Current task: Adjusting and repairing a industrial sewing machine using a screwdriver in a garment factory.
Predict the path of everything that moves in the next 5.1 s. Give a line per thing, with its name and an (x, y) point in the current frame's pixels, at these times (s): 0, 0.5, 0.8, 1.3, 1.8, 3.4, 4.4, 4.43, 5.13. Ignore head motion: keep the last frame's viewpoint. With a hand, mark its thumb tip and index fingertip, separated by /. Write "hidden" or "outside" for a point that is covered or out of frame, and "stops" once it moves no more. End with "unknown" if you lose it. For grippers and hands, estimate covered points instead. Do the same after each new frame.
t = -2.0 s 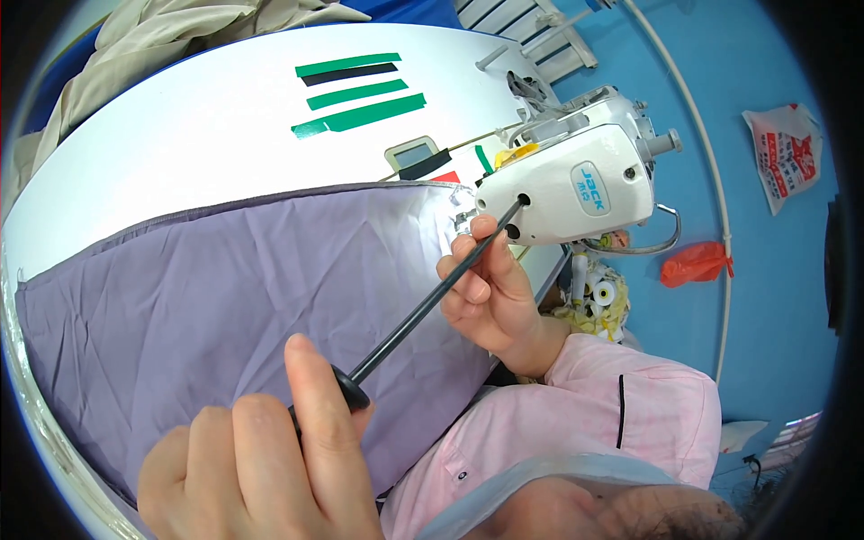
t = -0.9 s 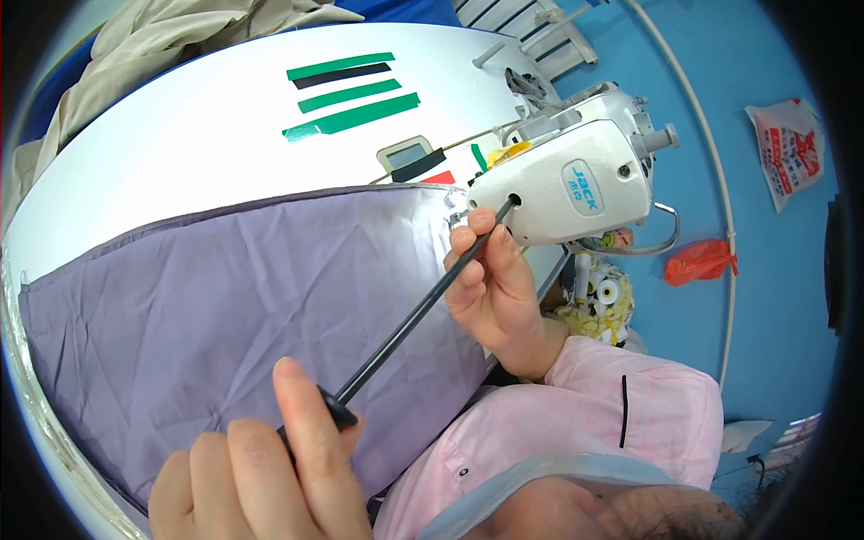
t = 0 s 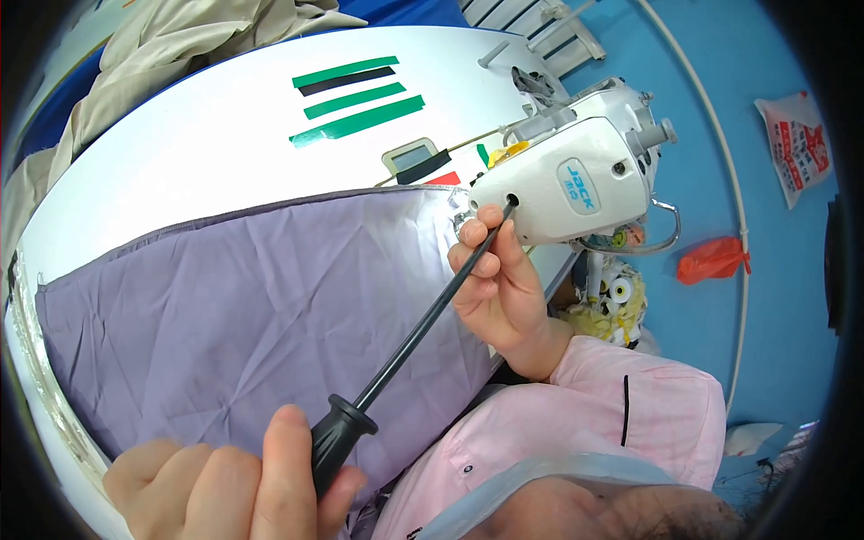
long black screwdriver: (390, 370) (380, 353) (357, 358) (324, 360) (333, 345) (377, 338) (341, 291) (337, 297) (304, 291)
left hand: (337, 469)/(290, 416) (327, 462)/(271, 400) (287, 467)/(242, 395) (254, 433)/(162, 370) (253, 410)/(185, 360) (317, 462)/(248, 401) (260, 350)/(213, 385) (257, 352)/(211, 385) (206, 342)/(163, 359)
right hand: (512, 222)/(496, 210) (509, 220)/(493, 211) (503, 227)/(483, 216) (507, 227)/(477, 213) (506, 219)/(481, 201) (509, 215)/(497, 207) (462, 204)/(447, 204) (460, 204)/(445, 204) (431, 214)/(420, 202)

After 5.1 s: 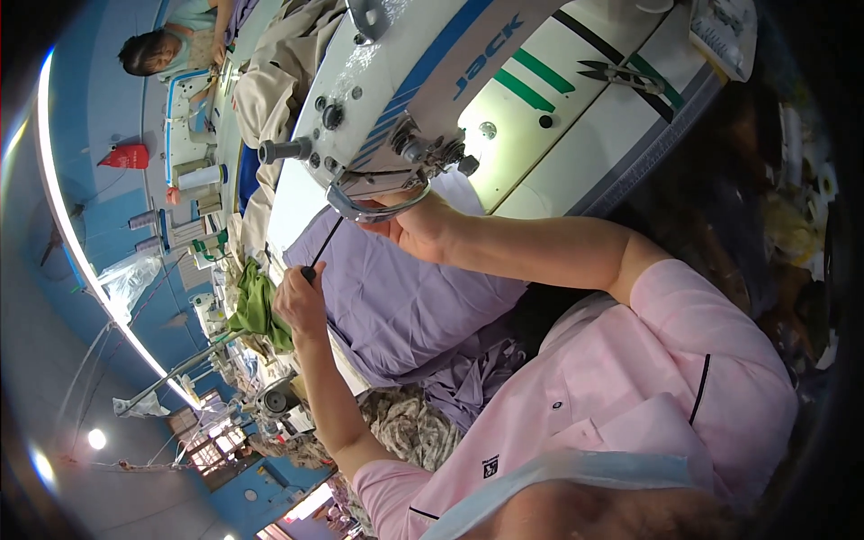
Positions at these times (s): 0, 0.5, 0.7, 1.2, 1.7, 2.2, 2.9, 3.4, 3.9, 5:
long black screwdriver: (325, 244) (317, 252) (317, 249) (313, 251) (305, 246) (301, 240) (316, 240) (317, 238) (313, 242) (308, 251)
left hand: (322, 262)/(301, 273) (319, 279)/(297, 280) (318, 278)/(297, 281) (305, 273)/(286, 279) (303, 272)/(281, 277) (294, 263)/(276, 255) (312, 268)/(299, 249) (299, 267)/(293, 254) (300, 272)/(288, 262) (297, 273)/(280, 266)

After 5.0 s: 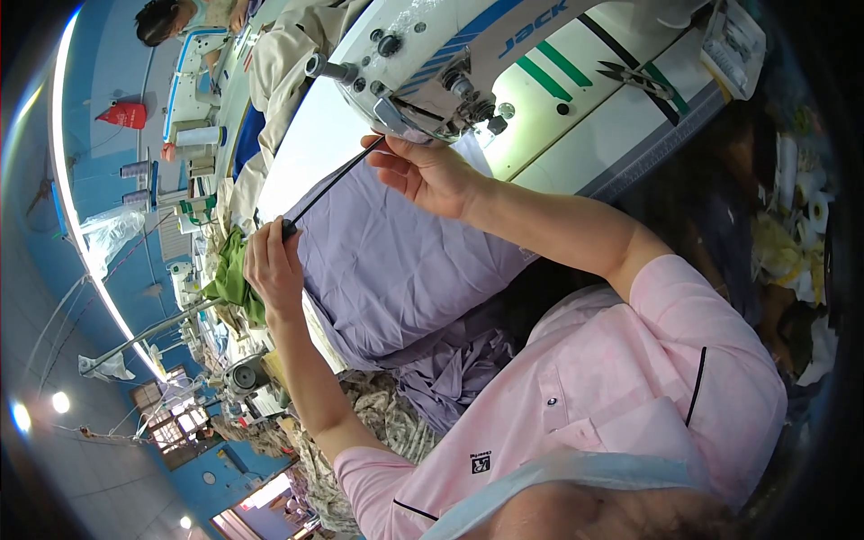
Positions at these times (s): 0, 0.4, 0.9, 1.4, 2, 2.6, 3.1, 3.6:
long black screwdriver: (313, 202) (310, 187) (348, 185) (356, 199) (377, 213) (375, 222) stops
left hand: (295, 228)/(279, 217) (289, 213)/(277, 200) (335, 214)/(326, 205) (342, 237)/(331, 221) (359, 240)/(355, 224) (347, 254)/(356, 237) (337, 258)/(354, 237) (332, 259)/(355, 234)
right hand: (389, 135)/(377, 134) (389, 131)/(378, 130) (401, 135)/(384, 133) (418, 133)/(398, 143) (431, 138)/(412, 136) (425, 144)/(407, 144) (426, 140)/(408, 140) (418, 136)/(400, 137)

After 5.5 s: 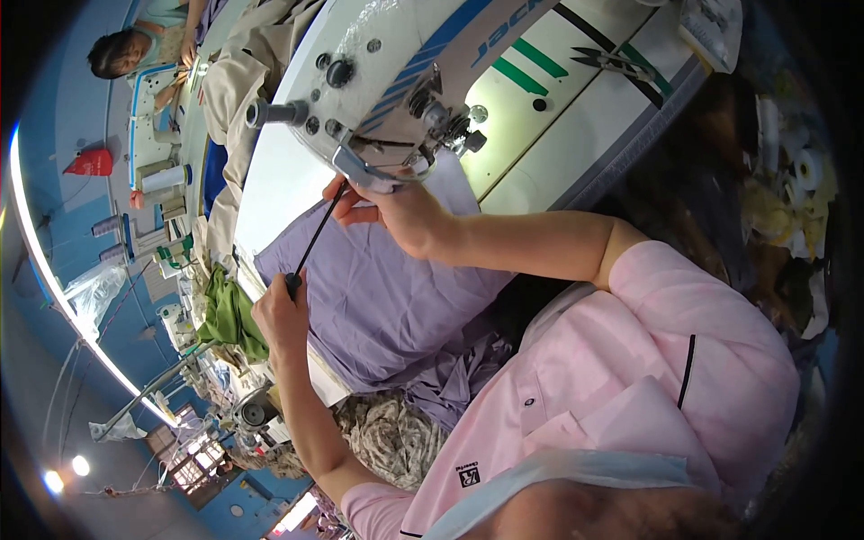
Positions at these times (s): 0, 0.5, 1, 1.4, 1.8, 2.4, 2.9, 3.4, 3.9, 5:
long black screwdriver: (312, 244) (314, 249) (310, 244) (304, 249) (299, 256) (301, 259) (294, 273) (298, 263) (299, 263) (304, 257)
right hand: (350, 176)/(334, 183) (350, 168)/(337, 184) (351, 177)/(340, 186) (476, 143)/(473, 141) (476, 163)/(473, 160) (473, 159)/(473, 157) (469, 162)/(469, 160) (468, 156)/(468, 155) stops

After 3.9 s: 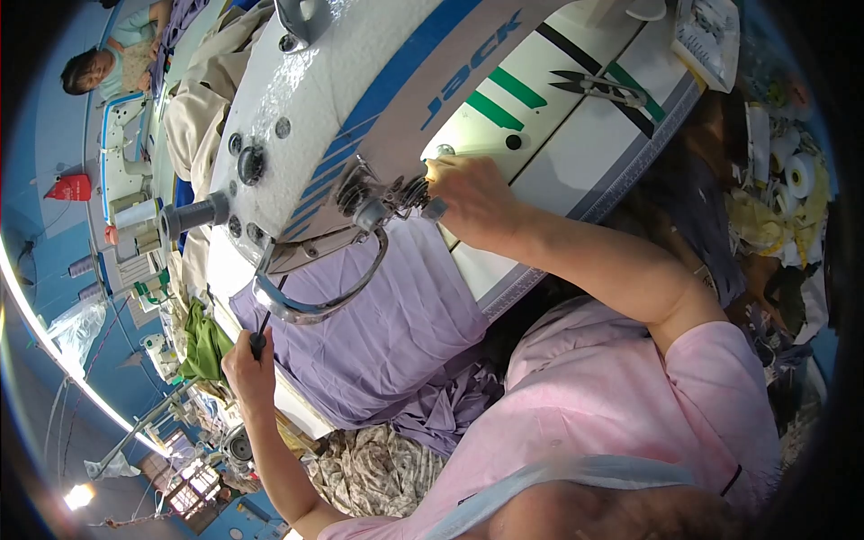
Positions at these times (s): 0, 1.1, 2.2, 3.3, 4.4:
long black screwdriver: (267, 315) (272, 308) (289, 298) (301, 280) (336, 318)
left hand: (267, 330)/(252, 350) (268, 329)/(252, 352) (287, 311)/(276, 334) (311, 303)/(287, 309) (346, 341)/(327, 347)
right hand: (440, 196)/(434, 194) (438, 197)/(438, 193) (328, 211)/(311, 227) (339, 206)/(324, 222) (354, 286)/(344, 296)

